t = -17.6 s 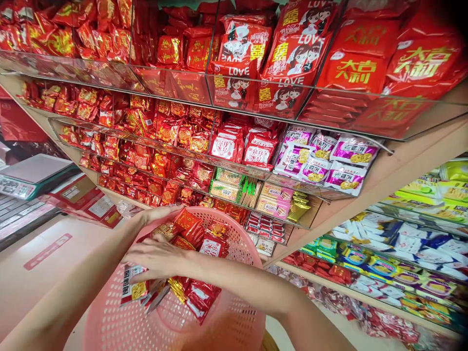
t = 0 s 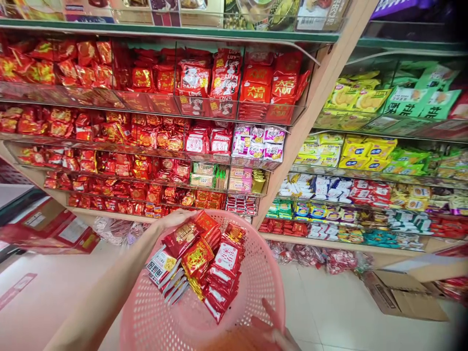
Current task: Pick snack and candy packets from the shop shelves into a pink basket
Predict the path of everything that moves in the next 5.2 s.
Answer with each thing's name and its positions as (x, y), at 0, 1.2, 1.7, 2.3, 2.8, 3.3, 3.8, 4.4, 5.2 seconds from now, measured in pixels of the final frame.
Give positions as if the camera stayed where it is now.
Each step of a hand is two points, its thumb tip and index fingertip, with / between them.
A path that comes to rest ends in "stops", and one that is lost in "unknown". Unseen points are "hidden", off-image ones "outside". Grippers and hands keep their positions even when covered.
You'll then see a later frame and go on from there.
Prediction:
pink plastic basket of snack packets: (203, 291) (248, 249) (260, 246) (261, 251) (254, 250) (254, 244) (250, 233) (261, 224) (255, 225)
right hand: (266, 331)/(261, 301) (309, 265)/(296, 250) (314, 279)/(306, 264) (304, 281)/(297, 273) (321, 261)/(304, 261) (312, 216)/(297, 212) (306, 225)/(298, 216) (310, 225)/(307, 210) (301, 226)/(296, 213)

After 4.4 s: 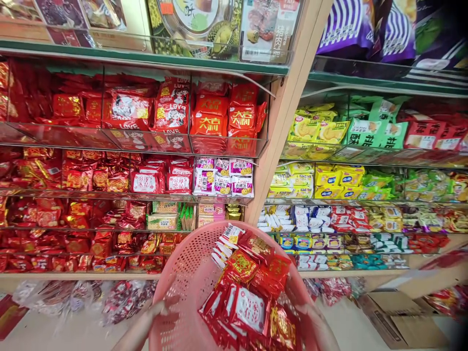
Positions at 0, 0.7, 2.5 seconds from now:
pink plastic basket of snack packets: (233, 297) (227, 296) (222, 293)
left hand: (166, 306)/(172, 281) (167, 321)/(170, 296) (170, 257)/(171, 247)
right hand: (295, 300)/(289, 266) (285, 294)/(278, 268) (286, 294)/(277, 275)

